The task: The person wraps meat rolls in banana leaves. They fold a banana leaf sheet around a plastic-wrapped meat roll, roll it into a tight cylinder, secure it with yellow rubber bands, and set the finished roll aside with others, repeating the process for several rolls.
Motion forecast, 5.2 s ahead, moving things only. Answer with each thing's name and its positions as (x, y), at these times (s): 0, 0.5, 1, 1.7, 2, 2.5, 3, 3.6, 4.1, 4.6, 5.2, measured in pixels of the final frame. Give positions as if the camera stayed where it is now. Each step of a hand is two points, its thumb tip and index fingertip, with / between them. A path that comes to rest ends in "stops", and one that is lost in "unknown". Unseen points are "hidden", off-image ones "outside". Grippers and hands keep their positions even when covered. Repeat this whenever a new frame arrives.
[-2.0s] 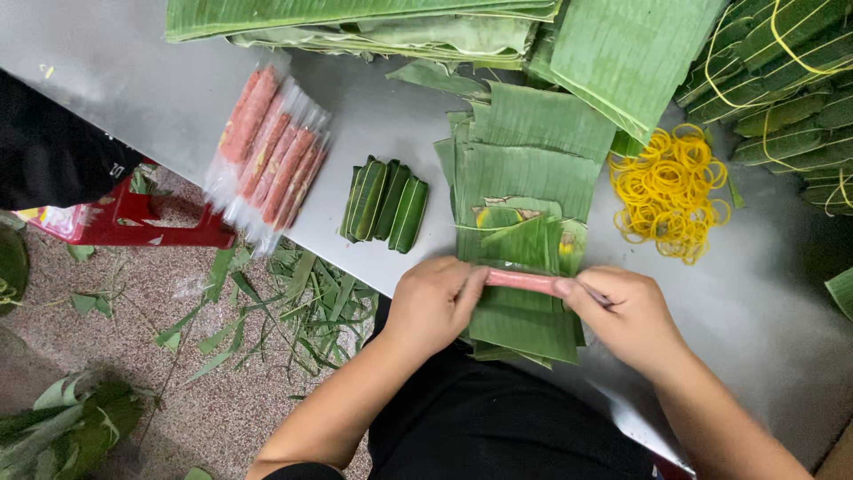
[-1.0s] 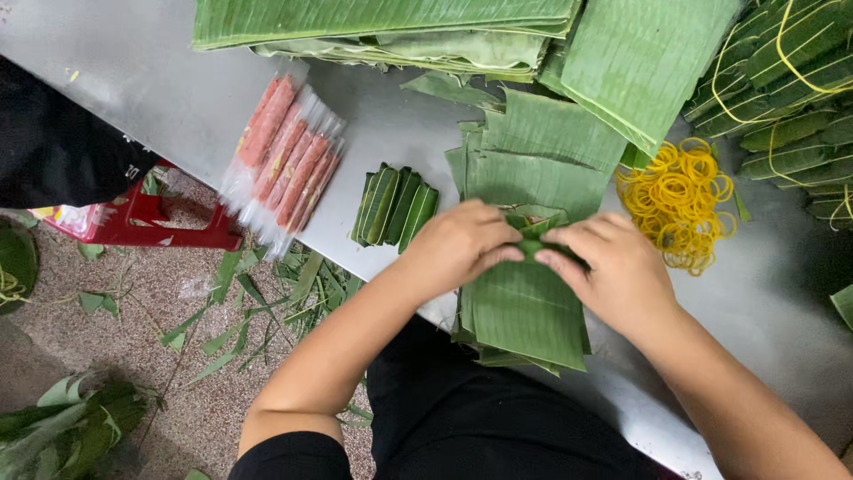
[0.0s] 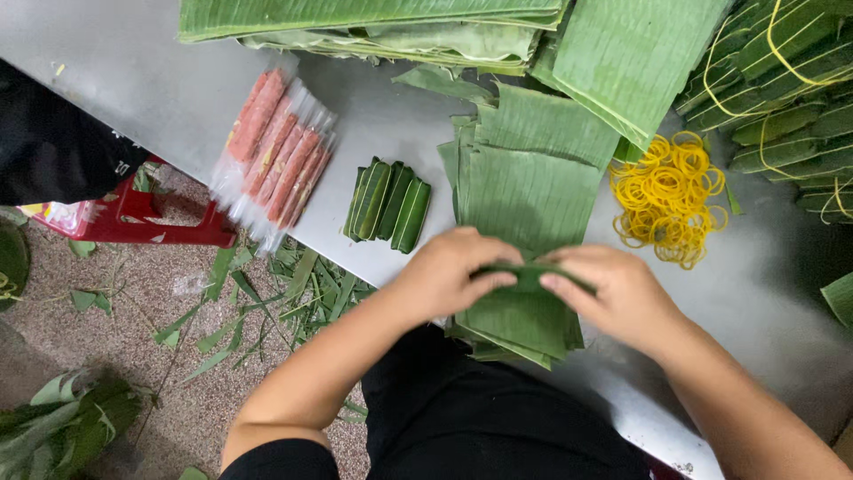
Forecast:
banana leaf wrapper: (528, 227) (526, 231) (524, 231) (533, 195) (537, 174) (524, 211) (515, 315) (523, 314) (523, 353) (522, 334) (541, 333)
left hand: (511, 284)/(516, 266) (511, 289)/(512, 266) (511, 259)/(517, 238) (517, 227)/(522, 200) (524, 192)/(532, 140) (540, 240)/(538, 179) (523, 305)/(528, 293) (527, 379)/(511, 249) (507, 361)/(549, 287) (511, 349)/(545, 286) (513, 359)/(552, 299)
right hand: (542, 289)/(544, 266) (529, 294)/(532, 262) (531, 270)/(531, 248) (545, 229)/(547, 189) (549, 197)/(556, 158) (560, 237)/(567, 178) (524, 366)/(510, 282) (537, 352)/(523, 274) (513, 363)/(513, 336) (510, 359)/(505, 328) (562, 318)/(547, 301)

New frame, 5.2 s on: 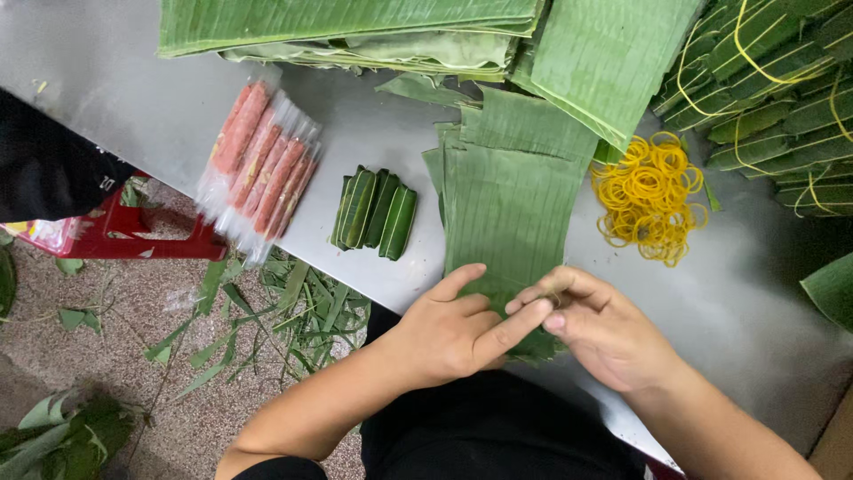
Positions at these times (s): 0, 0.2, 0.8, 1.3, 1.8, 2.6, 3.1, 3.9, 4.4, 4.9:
banana leaf wrapper: (533, 336) (538, 342) (536, 319) (487, 279) (426, 225) (502, 320) (374, 238) (377, 208) stops
yellow rubber band: hidden hidden (614, 242) (510, 269) (480, 276) (529, 335) hidden hidden hidden hidden
banana leaf piece with browned edge: hidden hidden hidden hidden hidden hidden hidden hidden (499, 189) (461, 199)
left hand: (507, 363)/(542, 301) (525, 392)/(539, 290) (536, 387)/(531, 258) (503, 336)/(488, 226) (460, 271)/(451, 195) (509, 376)/(524, 251) (395, 278)/(391, 183) (395, 19)/(385, 28) (465, 218)/(487, 205) (419, 230)/(452, 200)
right hand: (553, 320)/(538, 303) (554, 304)/(532, 294) (621, 248)/(630, 243) (540, 327)/(533, 325) (544, 375)/(527, 361) (536, 304)/(511, 285) (489, 253)/(478, 245) (523, 248)/(500, 219) (505, 256)/(490, 231) (454, 227)/(461, 193)

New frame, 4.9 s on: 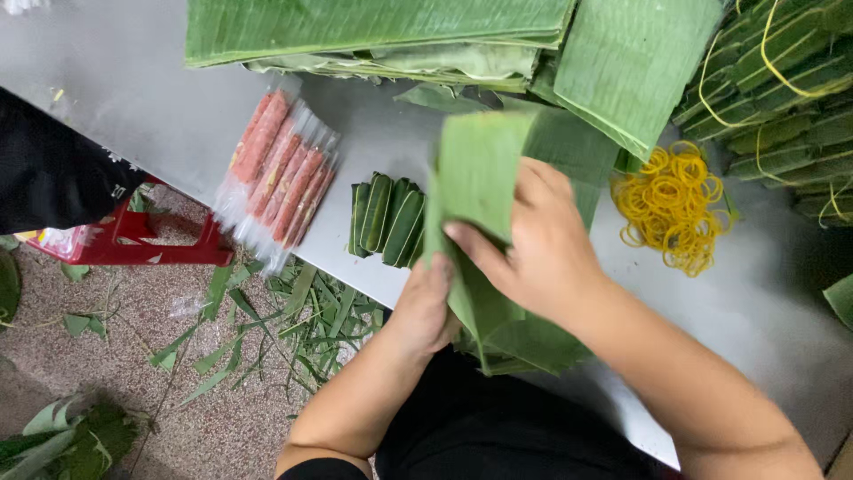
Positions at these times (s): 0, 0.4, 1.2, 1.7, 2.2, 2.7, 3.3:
banana leaf piece with browned edge: (477, 207) (387, 235) (336, 209) (359, 186) (330, 163) (296, 135) hidden
large dark green banana leaf: (376, 25) (376, 25) (435, 77) (458, 97) (486, 108) (450, 152) (442, 180)
left hand: (434, 238)/(466, 207) (415, 276)/(414, 215) (286, 206)/(346, 156) (405, 201)/(411, 172) (339, 167)/(349, 147) (446, 224)/(443, 198) (403, 218)/(415, 198)
right hand: (472, 235)/(479, 201) (370, 80)/(376, 13) unknown

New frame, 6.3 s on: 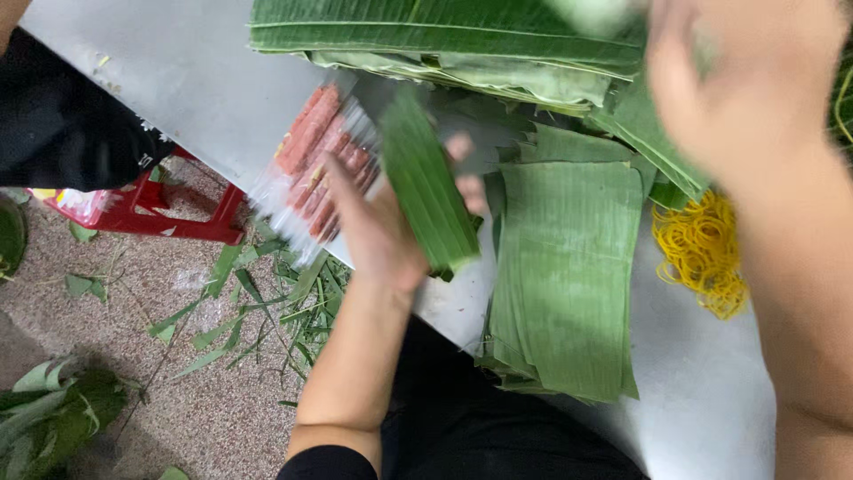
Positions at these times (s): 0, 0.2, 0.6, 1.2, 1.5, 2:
banana leaf piece with browned edge: (429, 183) (373, 107) hidden hidden hidden hidden
large pale green banana leaf: (593, 13) (538, 99) (538, 127) (409, 144) (540, 177) (385, 168)
left hand: (334, 163)/(430, 131) (395, 135)/(437, 120) (447, 180)/(459, 166) (398, 183)/(406, 167) (488, 239)/(503, 222) (385, 200)/(403, 174)
right hand: (665, 67)/(633, 64) (631, 165)/(620, 159) (601, 177)/(564, 183) (583, 281)/(562, 281) (552, 271)/(539, 276) outside

